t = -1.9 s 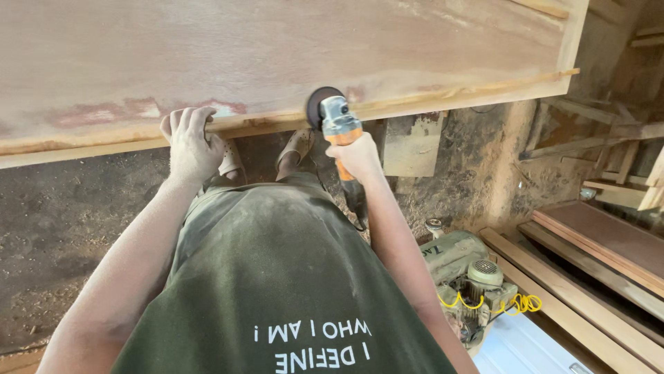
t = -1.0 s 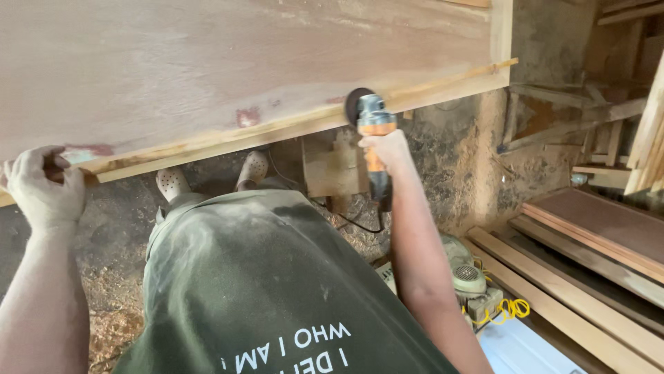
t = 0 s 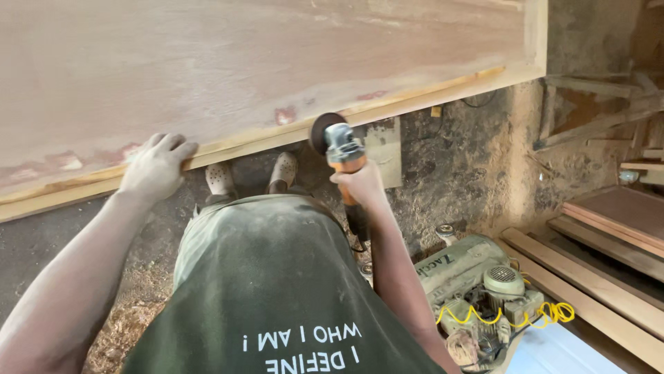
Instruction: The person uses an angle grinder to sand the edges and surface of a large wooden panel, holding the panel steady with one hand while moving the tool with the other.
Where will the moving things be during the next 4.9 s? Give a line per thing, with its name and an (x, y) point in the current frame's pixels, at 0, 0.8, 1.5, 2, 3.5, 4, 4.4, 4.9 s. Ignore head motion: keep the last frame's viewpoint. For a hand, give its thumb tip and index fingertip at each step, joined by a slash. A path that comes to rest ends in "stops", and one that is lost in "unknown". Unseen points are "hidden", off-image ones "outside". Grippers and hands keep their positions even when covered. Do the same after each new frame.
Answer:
orange and gray angle grinder: (348, 164) (306, 161) (438, 123) (433, 114) (304, 146) (389, 135) (446, 125) (465, 133)
long thin wooden strip: (187, 155) (180, 153) (178, 160) (174, 154) (160, 153) (192, 157) (195, 157) (179, 157)
left hand: (190, 168)/(196, 147) (196, 158)/(190, 148) (177, 166)/(169, 159) (183, 160)/(173, 151) (183, 159)/(170, 141) (264, 149)/(259, 130) (263, 145)/(263, 134) (246, 151)/(248, 141)
right hand: (334, 177)/(339, 168) (299, 177)/(308, 164) (422, 135)/(426, 127) (416, 123)/(419, 113) (295, 163)/(304, 156) (378, 148)/(384, 142) (431, 135)/(434, 130) (446, 140)/(449, 134)

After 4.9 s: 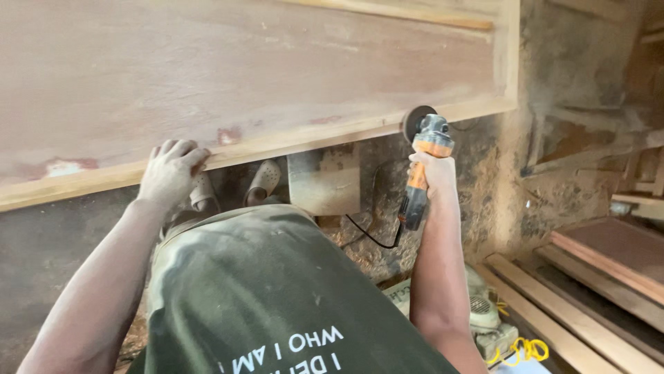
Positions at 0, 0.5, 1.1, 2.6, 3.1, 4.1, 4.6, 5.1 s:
orange and gray angle grinder: (430, 152) (313, 169) (379, 155) (277, 197) (192, 199) (303, 169) (387, 152) (407, 141)
long thin wooden strip: (130, 170) (113, 170) (102, 175) (101, 179) (28, 187) (79, 184) (92, 181) (56, 184)
left hand: (203, 165)/(206, 155) (141, 177)/(144, 163) (132, 183)/(137, 167) (70, 187)/(67, 178) (91, 178)/(84, 171) (112, 181)/(107, 179) (95, 191)/(88, 191) (93, 178)/(88, 168)
right hand: (411, 159)/(414, 152) (307, 185)/(316, 178) (365, 164)/(369, 159) (260, 208)/(266, 195) (177, 219)/(197, 204) (288, 184)/(298, 176) (371, 163)/(375, 154) (390, 147)/(393, 138)

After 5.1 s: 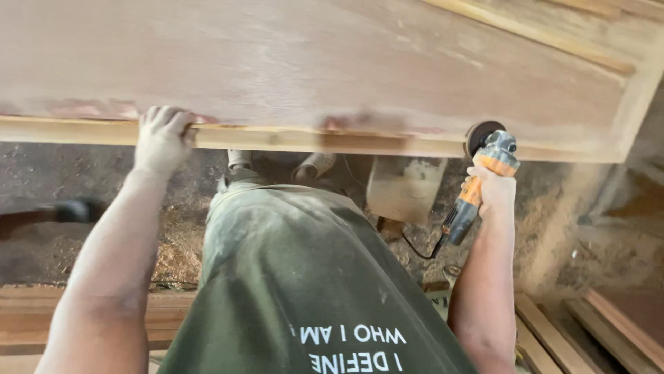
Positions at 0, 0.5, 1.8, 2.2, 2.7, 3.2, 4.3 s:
orange and gray angle grinder: (490, 169) (363, 161) (271, 148) (256, 145) (348, 155) (439, 162) (477, 179)
long thin wooden strip: (166, 125) (134, 122) (134, 97) (141, 102) (172, 110) (169, 118) (227, 81)
left hand: (195, 128)/(194, 117) (200, 130)/(198, 122) (163, 100)/(156, 96) (161, 107)/(155, 99) (172, 114)/(169, 112) (163, 126)/(155, 126) (274, 89)/(274, 67)
right hand: (470, 171)/(475, 163) (346, 168)/(353, 161) (253, 163)/(269, 155) (239, 158)/(258, 150) (330, 165)/(341, 161) (421, 169)/(425, 162) (459, 182)/(466, 170)

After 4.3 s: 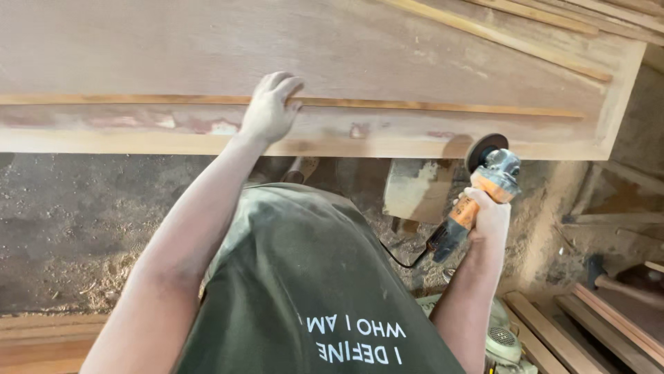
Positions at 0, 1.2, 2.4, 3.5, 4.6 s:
orange and gray angle grinder: (487, 189) (314, 161) (262, 144) (485, 149) (301, 140)
long thin wooden strip: (249, 101) (197, 119) (190, 107) (246, 117) (234, 108)
left hand: (294, 107)/(294, 86) (172, 128)/(165, 113) (178, 114)/(181, 105) (171, 117)/(173, 112) (181, 105)/(180, 101)
right hand: (470, 192)/(475, 180) (295, 172)/(303, 164) (249, 158)/(266, 152) (467, 152)/(472, 143) (294, 155)/(305, 147)

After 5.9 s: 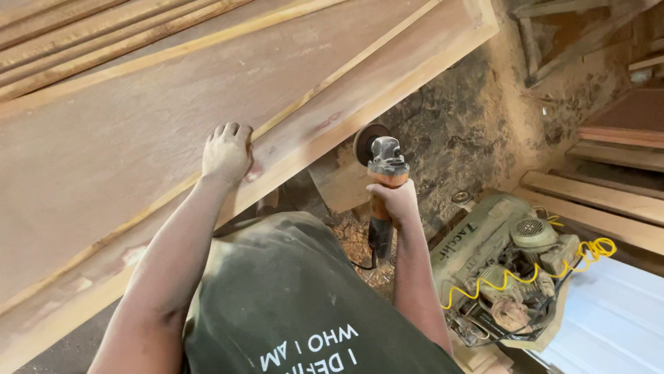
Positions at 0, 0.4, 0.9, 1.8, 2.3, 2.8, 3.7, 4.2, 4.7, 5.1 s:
orange and gray angle grinder: (388, 181) (361, 170) (296, 195) (314, 210) (276, 197) (315, 175) (405, 110) (341, 145) (393, 112) (430, 149)
long thin wooden strip: (213, 169) (184, 207) (145, 244) (152, 233) (155, 232) (160, 231) (166, 230) (162, 232) (158, 230) (75, 279)
left hand: (251, 145)/(249, 130) (212, 187)/(214, 173) (160, 240)/(153, 225) (206, 198)/(204, 195) (207, 200)/(204, 197) (209, 200)/(207, 195) (209, 201)/(208, 197) (206, 202)/(205, 198) (202, 203)/(202, 198) (169, 221)/(163, 216)
right hand: (370, 186)/(375, 176) (347, 181)/(352, 170) (288, 214)/(292, 198) (300, 226)/(309, 219) (271, 214)/(282, 200) (307, 191)/(315, 180) (392, 122)/(394, 111) (335, 162)/(338, 152) (381, 125)/(384, 119) (416, 147)/(420, 135)

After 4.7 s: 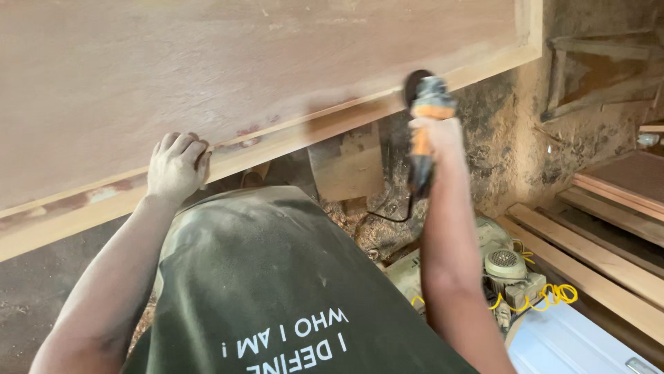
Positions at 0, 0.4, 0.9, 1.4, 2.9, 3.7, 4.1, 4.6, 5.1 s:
orange and gray angle grinder: (431, 117) (457, 167) (430, 170) (416, 164) (179, 134) (362, 212) (359, 222) (275, 165) (248, 161)
long thin wooden strip: (150, 170) (44, 199) outside hidden hidden hidden hidden hidden hidden
long thin wooden strip with dark knots: hidden hidden hidden hidden (58, 94) (94, 63) (89, 51) (115, 61) (43, 59)
left hand: (205, 155)/(206, 149) (166, 164)/(160, 156) outside unknown
right hand: (414, 127)/(419, 122) (444, 160)/(451, 150) (414, 166)/(418, 153) (393, 170)/(401, 138) (157, 154)/(162, 127) (331, 202)/(354, 188) (329, 223)/(346, 210) (255, 173)/(261, 153) (231, 175)/(237, 153)

